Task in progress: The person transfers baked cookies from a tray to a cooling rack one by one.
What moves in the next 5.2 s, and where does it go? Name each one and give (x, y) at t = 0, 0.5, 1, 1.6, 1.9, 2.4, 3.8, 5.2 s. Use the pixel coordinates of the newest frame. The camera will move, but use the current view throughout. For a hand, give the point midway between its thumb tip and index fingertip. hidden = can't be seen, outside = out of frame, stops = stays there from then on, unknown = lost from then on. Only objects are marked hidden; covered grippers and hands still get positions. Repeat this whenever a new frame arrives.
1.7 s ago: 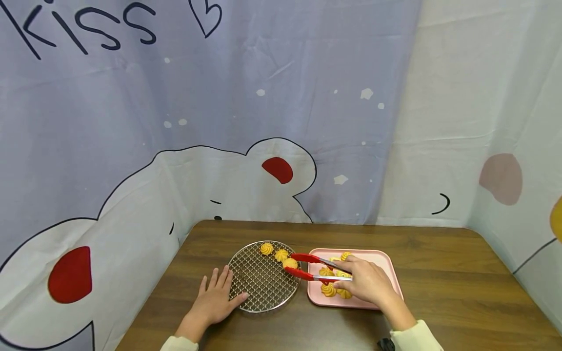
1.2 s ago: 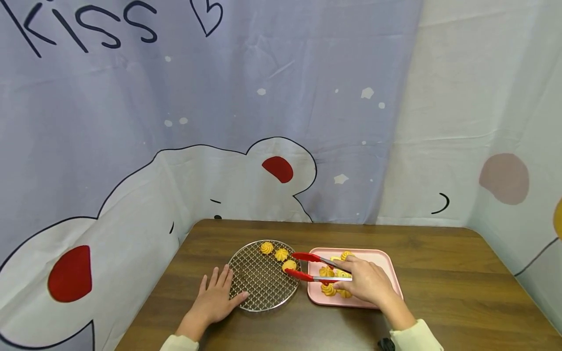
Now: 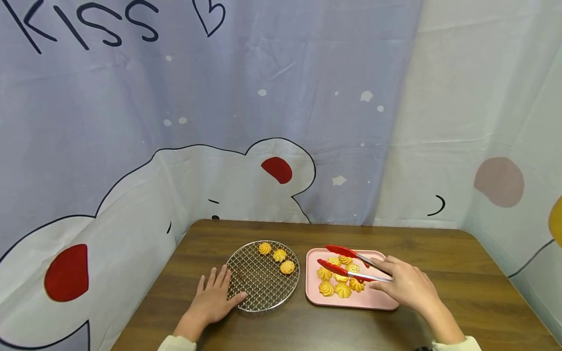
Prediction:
red-tipped metal tongs: (359, 266) (377, 270) (388, 278) (395, 290) (396, 293) (396, 295) (394, 292) (364, 281)
ridged star-shaped golden cookie: (357, 286) (357, 286) (357, 286) (357, 286) (357, 286) (357, 286) (356, 279) (326, 270)
right hand: (364, 271) (381, 276) (396, 284) (405, 297) (405, 301) (404, 302) (404, 299) (372, 286)

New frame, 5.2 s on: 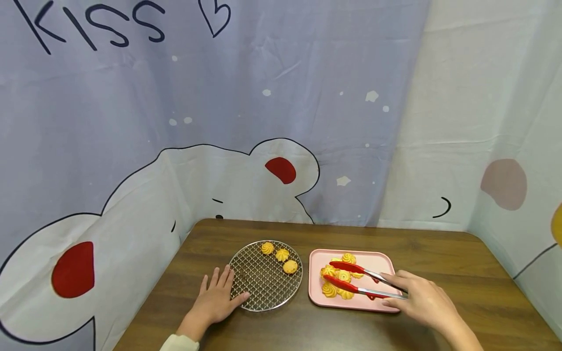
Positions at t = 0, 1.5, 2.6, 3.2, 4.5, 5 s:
red-tipped metal tongs: (367, 282) (320, 265) (289, 259) (278, 257) (278, 258) (286, 261)
ridged star-shaped golden cookie: (329, 271) (286, 260) (261, 254) (251, 252) (249, 257) (249, 257)
right hand: (375, 287) (329, 269) (298, 261) (284, 258) (285, 260) (296, 262)

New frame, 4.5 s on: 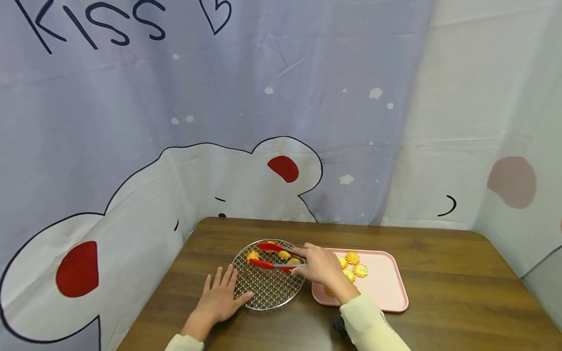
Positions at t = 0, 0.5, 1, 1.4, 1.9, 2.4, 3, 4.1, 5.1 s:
red-tipped metal tongs: (281, 257) (290, 261) (306, 261) (341, 261) (372, 271) (388, 278) (396, 280) (397, 279) (385, 281)
pale yellow dimpled cookie: (361, 271) (361, 271) (361, 271) (361, 271) (361, 271) (361, 271) (361, 271) (360, 268) (349, 268)
right hand: (288, 260) (299, 262) (318, 264) (350, 264) (382, 274) (397, 283) (405, 287) (405, 286) (394, 287)

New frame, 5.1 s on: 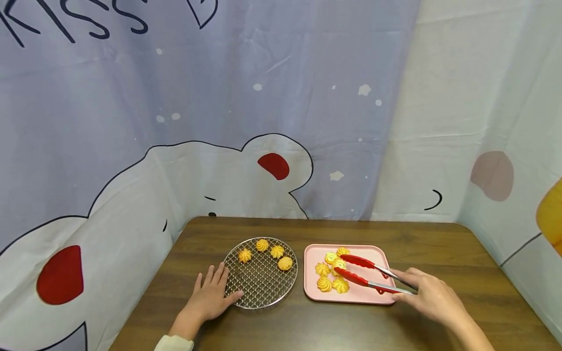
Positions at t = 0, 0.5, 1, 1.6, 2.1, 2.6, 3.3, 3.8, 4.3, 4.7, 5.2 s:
red-tipped metal tongs: (375, 276) (360, 273) (343, 271) (328, 272) (312, 271) (299, 270) (290, 267) (288, 266) (285, 266) (288, 264) (305, 266)
pale yellow dimpled cookie: (340, 264) (324, 263) (307, 261) (294, 264) (280, 266) (268, 264) (259, 263) stops
right hand: (384, 281) (370, 279) (353, 275) (339, 275) (324, 274) (311, 273) (298, 268) (295, 266) (293, 266) (297, 265) (314, 269)

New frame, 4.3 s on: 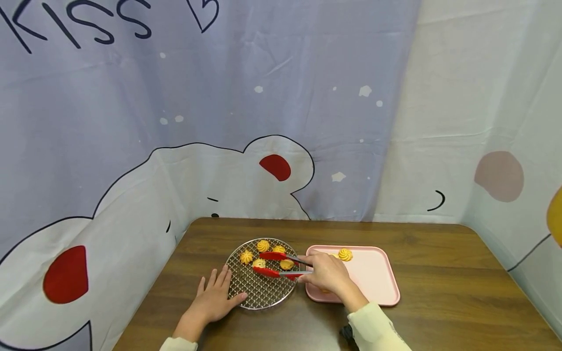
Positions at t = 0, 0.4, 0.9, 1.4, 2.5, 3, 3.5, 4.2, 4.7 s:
red-tipped metal tongs: (287, 266) (290, 264) (306, 267) (330, 266) (364, 268) (373, 268) stops
right hand: (294, 267) (299, 266) (315, 269) (337, 270) (373, 274) (380, 275) stops

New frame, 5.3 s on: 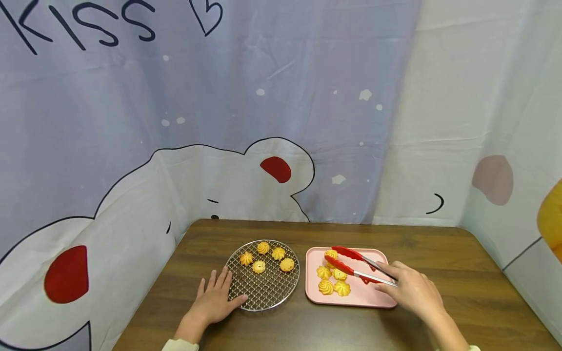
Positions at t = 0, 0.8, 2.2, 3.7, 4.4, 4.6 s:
red-tipped metal tongs: (363, 267) (338, 273) (299, 278) (306, 275) (337, 268) (345, 269)
swirled golden cookie: (331, 255) (306, 263) (270, 272) stops
right hand: (370, 274) (346, 278) (306, 280) (315, 278) (345, 272) (352, 273)

